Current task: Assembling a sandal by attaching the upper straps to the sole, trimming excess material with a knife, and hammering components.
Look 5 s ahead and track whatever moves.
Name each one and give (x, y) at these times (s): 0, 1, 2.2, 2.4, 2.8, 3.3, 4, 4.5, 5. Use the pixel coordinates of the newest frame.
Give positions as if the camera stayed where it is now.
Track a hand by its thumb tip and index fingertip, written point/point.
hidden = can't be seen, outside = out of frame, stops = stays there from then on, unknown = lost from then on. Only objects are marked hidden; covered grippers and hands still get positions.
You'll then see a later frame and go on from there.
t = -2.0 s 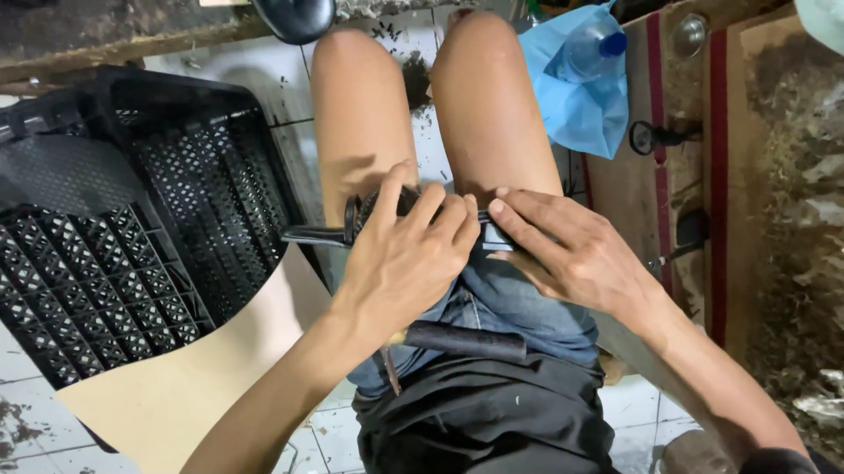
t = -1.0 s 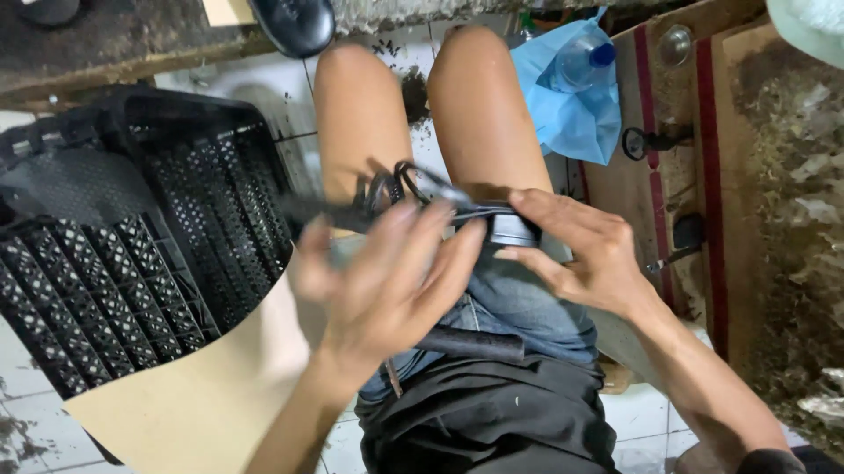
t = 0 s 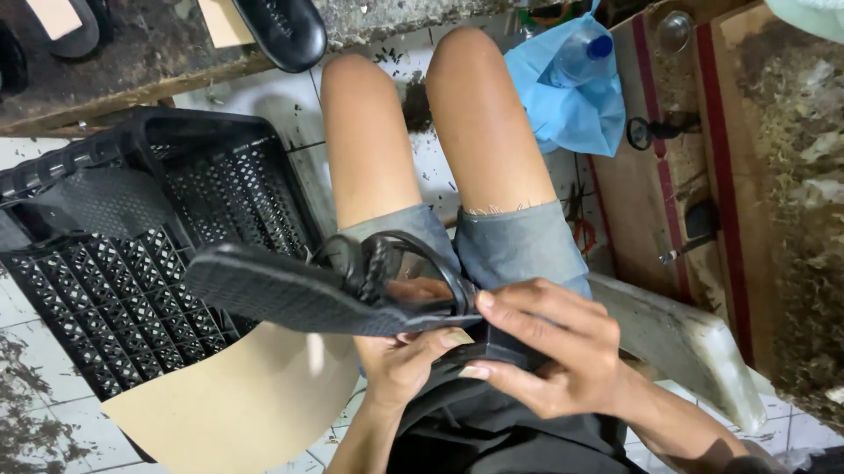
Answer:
black strappy heeled sandal: (369, 300) (446, 234) (432, 270) (457, 258) (458, 239) (451, 232) (459, 237) (464, 232) (464, 230)
cobbler's hammer with black handle: (436, 331) (436, 331) (553, 240) (579, 228) (577, 195) (560, 189) (583, 229) (587, 208) (599, 185)
left hand: (455, 335)/(430, 290) (443, 262)/(398, 217) (439, 242)/(405, 180) (448, 239)/(429, 170) (457, 236)/(436, 162) (461, 234)/(437, 167) (473, 256)/(431, 164) (470, 248)/(428, 164) (475, 232)/(430, 161)
right hand: (467, 367)/(485, 302) (496, 263)/(493, 241) (524, 257)/(535, 264) (552, 233)/(544, 218) (551, 215)/(545, 197) (511, 224)/(511, 201) (534, 247)/(539, 228) (548, 238)/(539, 210) (542, 224)/(544, 197)

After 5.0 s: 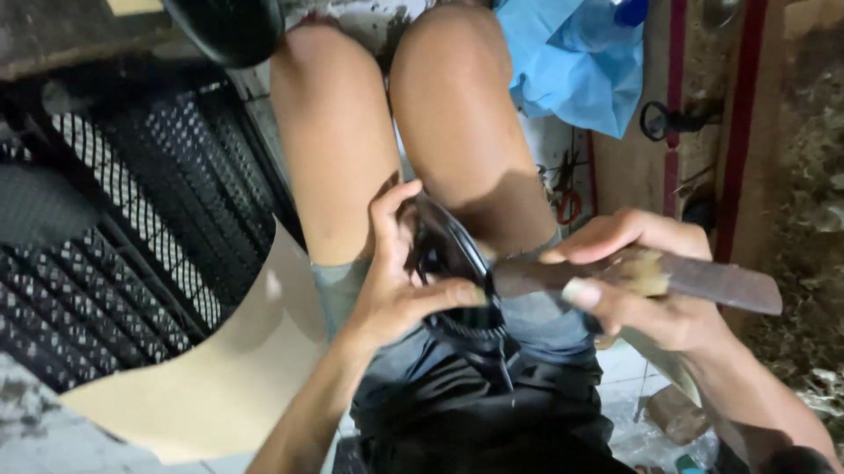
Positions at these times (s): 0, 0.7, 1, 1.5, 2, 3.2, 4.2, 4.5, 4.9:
black strappy heeled sandal: (464, 287) (461, 472) outside outside outside (441, 274) (438, 274) (439, 273) (434, 269)
cobbler's hammer with black handle: (638, 276) outside outside outside outside outside (607, 394) (612, 378) (607, 356)
left hand: (478, 294)/(425, 191) outside/(474, 385) outside/(491, 425) outside/(495, 472) outside/(522, 472) (489, 392)/(455, 303) (468, 377)/(461, 309) (470, 347)/(462, 305) (471, 348)/(462, 316)
right hand: (561, 306)/(566, 274) outside outside outside outside (556, 471)/(570, 449) (557, 404)/(550, 376) (569, 382)/(564, 360) (562, 365)/(552, 336)

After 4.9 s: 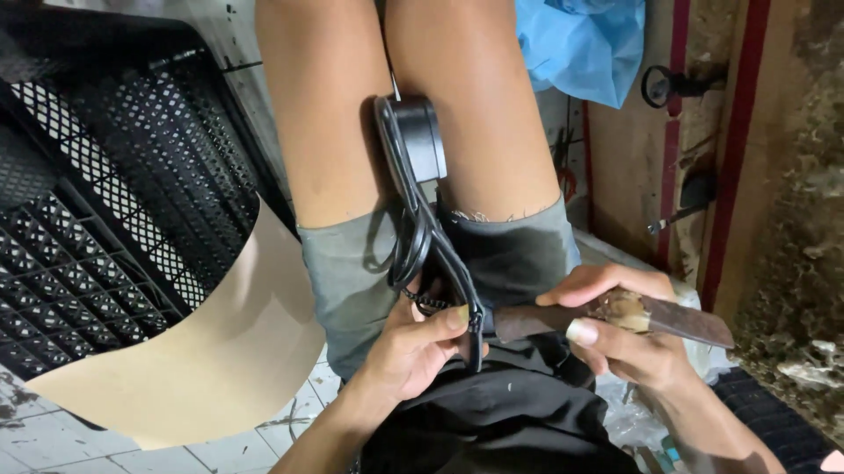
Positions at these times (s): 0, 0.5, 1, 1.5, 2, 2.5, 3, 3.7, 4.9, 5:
black strappy heeled sandal: (429, 234) (428, 233) (426, 233) (424, 224) (442, 274) (456, 288) (451, 281) (457, 280) (459, 263) (458, 258)
cobbler's hammer with black handle: (620, 316) (604, 292) (605, 271) (554, 219) (526, 371) (594, 297) (563, 273) (577, 261) (576, 226) (594, 190)
left hand: (469, 318)/(459, 285) (462, 318)/(459, 309) (442, 281)/(464, 268) (451, 276)/(466, 269) (468, 315)/(369, 166) (449, 303)/(436, 174) (442, 299)/(441, 178) (437, 275)/(445, 173) (441, 165)/(445, 153) (438, 164)/(445, 152)
right hand: (570, 328)/(559, 298) (543, 316)/(537, 291) (553, 281)/(544, 258) (492, 238)/(495, 212) (488, 384)/(495, 347) (535, 311)/(534, 285) (499, 289)/(499, 267) (513, 282)/(512, 251) (501, 210)/(513, 192) (518, 197)/(527, 177)

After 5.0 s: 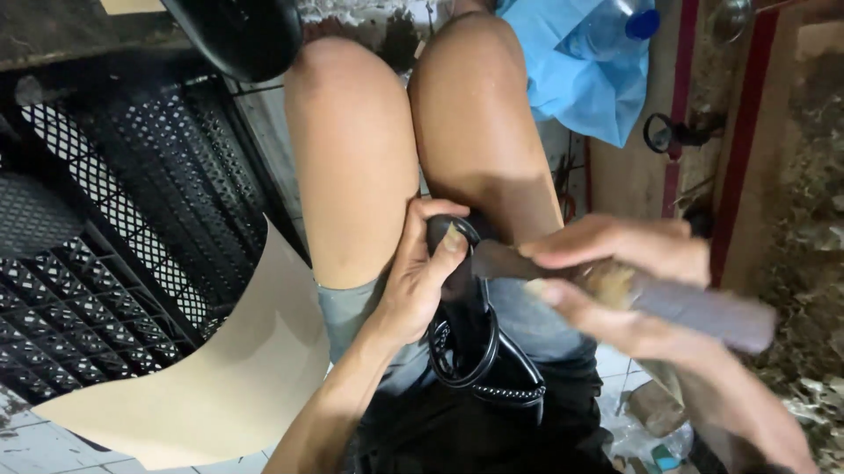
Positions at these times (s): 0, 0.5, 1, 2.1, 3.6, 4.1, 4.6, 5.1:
black strappy heeled sandal: (475, 323) (466, 342) (490, 454) outside outside (506, 449) (473, 329) (459, 319)
cobbler's hammer with black handle: (609, 286) (593, 293) (751, 467) outside outside outside (665, 295) (586, 304)
left hand: (456, 235)/(461, 217) (437, 252)/(454, 238) outside/(522, 415) outside outside (465, 347)/(534, 340) (427, 183)/(482, 225) (409, 170)/(469, 215)
right hand: (537, 285)/(546, 267) (515, 303)/(519, 272) (654, 416)/(601, 344) outside outside outside (587, 280)/(570, 268) (524, 288)/(522, 280)

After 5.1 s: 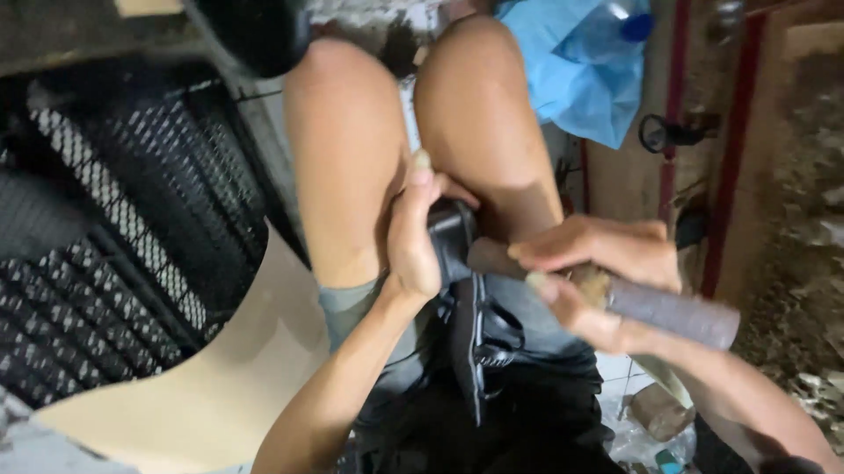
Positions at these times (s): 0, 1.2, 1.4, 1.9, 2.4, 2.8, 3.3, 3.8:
black strappy heeled sandal: (467, 305) (470, 314) (470, 311) (469, 308) (442, 327) (411, 419) (442, 294) (472, 272)
cobbler's hammer with black handle: (591, 287) (600, 354) (594, 348) (589, 358) (634, 359) (599, 374) (577, 388) (639, 363)
left hand: (422, 161)/(478, 206) (474, 315)/(462, 204) (473, 314)/(464, 203) (476, 315)/(465, 202) (467, 303)/(458, 204) (436, 363)/(478, 304) (455, 339)/(434, 271) (475, 318)/(464, 240)
right hand: (532, 272)/(529, 266) (554, 339)/(543, 318) (544, 330)/(537, 317) (543, 334)/(538, 322) (545, 379)/(560, 315) (538, 411)/(533, 335) (500, 388)/(541, 335) (574, 358)/(578, 334)

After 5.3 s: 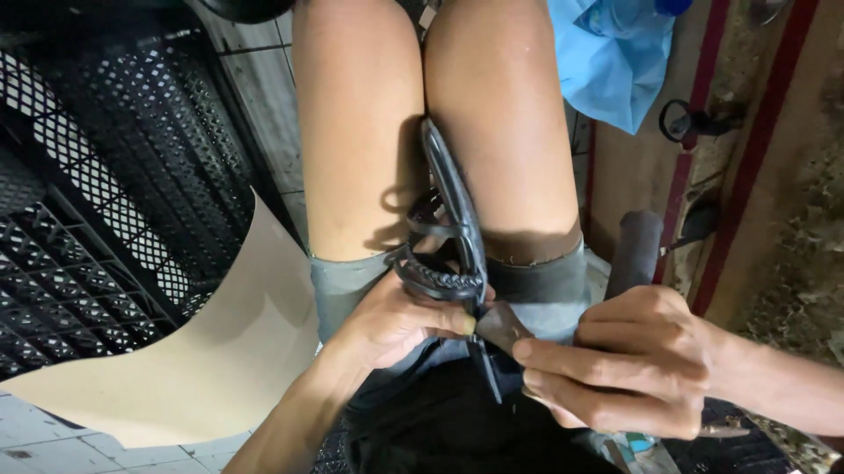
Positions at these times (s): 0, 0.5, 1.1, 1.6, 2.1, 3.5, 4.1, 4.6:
black strappy heeled sandal: (456, 257) (463, 260) (460, 244) (481, 310) (493, 317) (488, 301) (488, 303) (480, 310)
cobbler's hammer with black handle: (620, 329) (641, 364) (637, 221) (628, 377) (633, 389) (658, 348) (653, 353) (641, 334)
left hand: (471, 326)/(480, 276) (473, 297)/(481, 271) (477, 270)/(489, 253) (498, 369)/(483, 271) (500, 349)/(469, 214) (500, 337)/(467, 217) (500, 334)/(467, 216) (484, 323)/(464, 221)
right hand: (536, 384)/(531, 373) (557, 355)/(563, 332) (562, 243)/(557, 234) (556, 379)/(570, 333) (563, 379)/(574, 347) (588, 355)/(586, 336) (586, 350)/(589, 332) (586, 330)/(583, 312)

